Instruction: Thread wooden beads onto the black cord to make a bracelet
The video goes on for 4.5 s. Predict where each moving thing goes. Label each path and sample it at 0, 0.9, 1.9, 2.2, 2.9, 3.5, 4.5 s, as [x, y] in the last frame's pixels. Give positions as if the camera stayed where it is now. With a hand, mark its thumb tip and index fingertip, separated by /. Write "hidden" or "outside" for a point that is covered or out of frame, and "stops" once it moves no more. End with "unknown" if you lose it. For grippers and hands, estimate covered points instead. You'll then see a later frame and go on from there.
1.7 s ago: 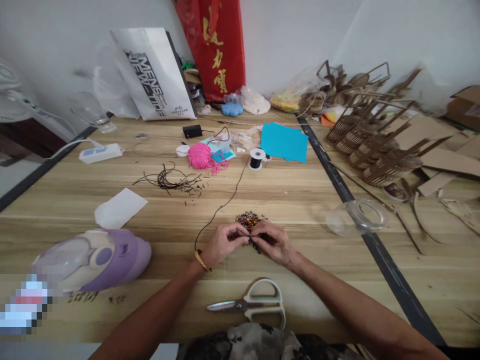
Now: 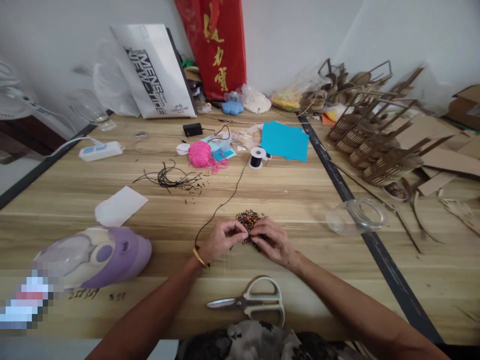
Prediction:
right hand: [254, 241]/[249, 237] [246, 246]/[241, 245] [254, 236]/[251, 234] stops

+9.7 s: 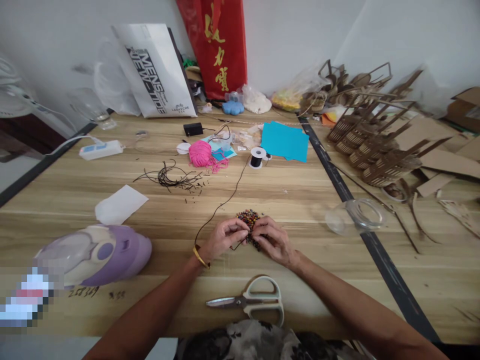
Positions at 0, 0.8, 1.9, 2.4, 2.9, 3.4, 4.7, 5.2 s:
left hand: [249, 234]/[248, 233] [251, 239]/[249, 240] [244, 227]/[241, 230] [239, 223]/[237, 225] [237, 221]/[236, 224] [235, 220]/[234, 224] [240, 224]/[238, 227] [248, 234]/[246, 237]
right hand: [257, 239]/[252, 238] [256, 240]/[251, 239] [258, 234]/[254, 232] [256, 233]/[251, 229] [241, 241]/[236, 239] [237, 239]/[232, 236] [257, 231]/[253, 230] [256, 233]/[254, 232]

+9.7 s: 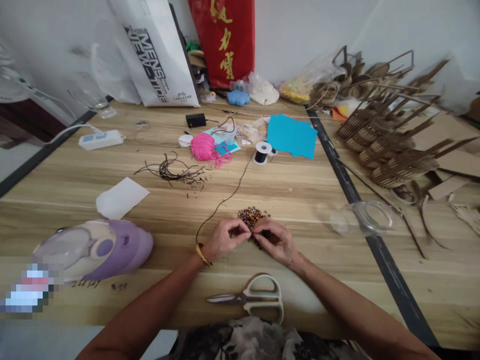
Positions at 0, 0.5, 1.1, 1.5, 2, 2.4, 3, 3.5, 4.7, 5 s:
left hand: [250, 235]/[248, 238] [250, 235]/[249, 238] [250, 236]/[249, 238] [251, 236]/[250, 238] [250, 235]/[251, 237] [251, 235]/[252, 236] [250, 232]/[249, 237] [249, 225]/[247, 237] [253, 241]/[248, 240] [251, 238]/[247, 238]
right hand: [257, 237]/[254, 235] [256, 237]/[254, 235] [256, 237]/[253, 236] [256, 237]/[254, 236] [255, 237]/[254, 236] [256, 237]/[255, 236] [257, 239]/[255, 239] [258, 249]/[253, 248] [266, 236]/[261, 230] [266, 246]/[267, 252]

